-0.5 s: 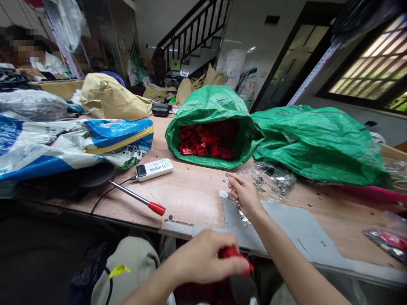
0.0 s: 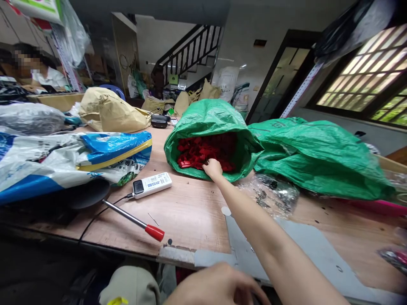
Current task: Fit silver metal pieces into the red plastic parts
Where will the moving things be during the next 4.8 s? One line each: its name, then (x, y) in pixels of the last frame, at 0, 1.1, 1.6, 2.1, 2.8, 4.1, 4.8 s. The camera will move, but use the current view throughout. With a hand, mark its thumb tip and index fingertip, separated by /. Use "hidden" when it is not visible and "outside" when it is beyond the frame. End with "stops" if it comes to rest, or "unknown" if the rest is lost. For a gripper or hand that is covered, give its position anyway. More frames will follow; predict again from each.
red plastic part: hidden (206, 215) (218, 224) (234, 234) (231, 244) (225, 248) (222, 247)
small yellow-handled screwdriver: hidden (243, 196) (243, 213) (256, 225) (258, 226) (243, 236) (243, 237)
small silver metal piece: hidden hidden hidden (236, 221) (241, 229) hidden hidden
right hand: (201, 162)/(204, 163) (234, 197)/(233, 198) (225, 214)/(226, 213) (239, 222)/(237, 224) (248, 224)/(242, 227) (227, 235)/(231, 241) (229, 231)/(227, 231)

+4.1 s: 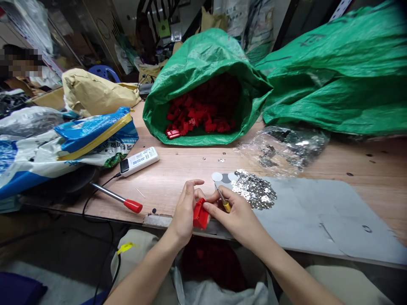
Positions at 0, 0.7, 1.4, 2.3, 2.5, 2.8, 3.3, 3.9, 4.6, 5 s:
red plastic part: (201, 214) (201, 213) (204, 216) (209, 195) (208, 198) (210, 202) (207, 210) (209, 218) (220, 213) (216, 208)
small yellow-handled screwdriver: (225, 202) (223, 202) (223, 203) (231, 190) (229, 190) (231, 190) (229, 197) (258, 185) (251, 208) (251, 208)
left hand: (191, 179)/(204, 183) (194, 181)/(195, 174) (202, 184)/(196, 173) (215, 200)/(213, 182) (215, 202)/(213, 183) (217, 207)/(216, 187) (209, 211)/(215, 196) (214, 224)/(215, 207) (218, 216)/(221, 205) (217, 213)/(218, 202)
right hand: (205, 202)/(211, 207) (207, 198)/(205, 198) (206, 203)/(203, 194) (221, 190)/(219, 203) (222, 193)/(222, 204) (220, 195)/(229, 204) (216, 202)/(216, 208) (242, 187)/(239, 186) (247, 212)/(246, 216) (240, 206)/(237, 210)

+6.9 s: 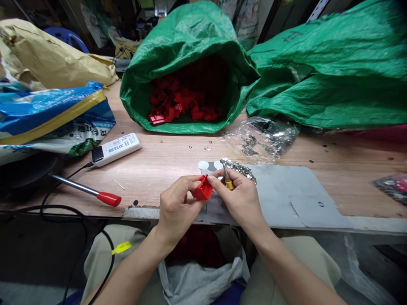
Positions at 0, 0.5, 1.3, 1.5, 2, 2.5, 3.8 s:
red plastic part: (202, 189) (206, 200) (208, 201) (207, 202) (209, 203) (208, 203) (192, 183)
small yellow-handled screwdriver: (228, 180) (237, 201) (231, 203) (228, 202) (228, 203) (229, 202) (228, 192)
left hand: (204, 190)/(203, 190) (208, 206)/(210, 197) (210, 208)/(212, 197) (209, 208)/(212, 198) (208, 208)/(214, 198) (208, 209)/(213, 197) (194, 182)/(189, 172)
right hand: (209, 176)/(211, 181) (232, 200)/(223, 199) (230, 208)/(227, 211) (230, 208)/(226, 211) (229, 208)/(227, 210) (230, 206)/(230, 210) (226, 195)/(216, 187)

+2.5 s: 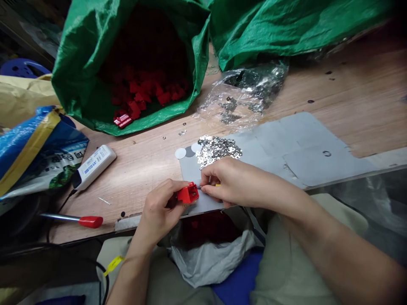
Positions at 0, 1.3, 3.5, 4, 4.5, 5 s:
red plastic part: (188, 194) (158, 182) hidden hidden hidden hidden
red plastic part: (123, 120) (123, 120) hidden hidden (174, 150) (175, 155)
small yellow-handled screwdriver: (209, 186) (196, 180) hidden hidden (216, 132) (198, 142)
left hand: (191, 200)/(191, 187) (153, 183)/(156, 171) unknown
right hand: (211, 191)/(211, 196) (191, 186)/(187, 178) unknown

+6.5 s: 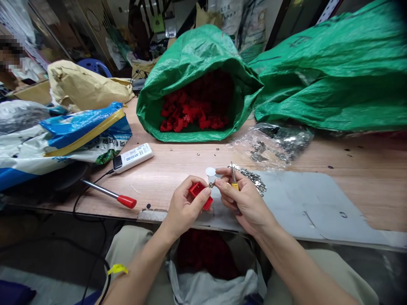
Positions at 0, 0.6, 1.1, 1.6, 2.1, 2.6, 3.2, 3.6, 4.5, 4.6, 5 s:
red plastic part: (200, 195) (202, 193) (202, 191) (203, 197) (192, 212) (209, 206) (207, 202) (205, 201) (204, 197) (205, 198) (206, 201)
small yellow-handled screwdriver: (234, 180) (231, 188) (223, 183) (230, 189) (214, 198) (257, 184) (242, 187) (241, 187) (232, 191) (230, 193) (226, 195)
left hand: (211, 191)/(206, 188) (211, 192)/(209, 183) (211, 195)/(207, 182) (211, 198)/(210, 189) (198, 209)/(199, 202) (216, 214)/(215, 198) (214, 209)/(211, 195) (213, 208)/(210, 194) (213, 205)/(207, 190) (213, 205)/(209, 192) (214, 207)/(213, 195)
right hand: (216, 178)/(217, 172) (210, 182)/(212, 177) (213, 186)/(212, 185) (210, 190)/(216, 200) (201, 205)/(200, 208) (234, 184)/(233, 188) (229, 190)/(228, 194) (230, 187)/(227, 190) (220, 193)/(222, 198) (218, 194)/(222, 202) (216, 195)/(222, 204)

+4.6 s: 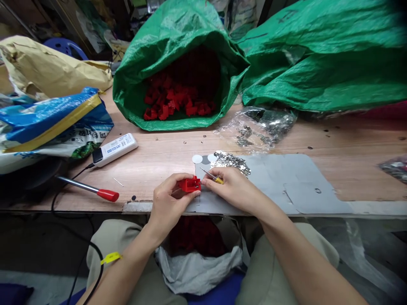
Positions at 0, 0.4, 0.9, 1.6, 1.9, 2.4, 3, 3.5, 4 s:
red plastic part: (189, 185) (191, 187) (189, 186) (197, 191) (196, 191) (197, 191) (197, 192) (165, 177) (168, 182)
small yellow-handled screwdriver: (215, 178) (211, 180) (209, 179) (213, 190) (212, 190) (214, 191) (213, 190) (204, 183) (193, 188)
left hand: (198, 191)/(193, 178) (199, 192)/(197, 181) (198, 192)/(194, 179) (203, 198)/(203, 185) (204, 198)/(204, 187) (202, 198)/(202, 186) (203, 197)/(205, 186) (162, 163)/(170, 181) (163, 166)/(171, 182)
right hand: (203, 179)/(208, 187) (202, 180)/(207, 189) (197, 179)/(202, 187) (211, 191)/(210, 196) (211, 193)/(211, 199) (211, 193)/(214, 198) (212, 191)/(211, 199) (200, 181)/(191, 169) (183, 186)/(168, 175)

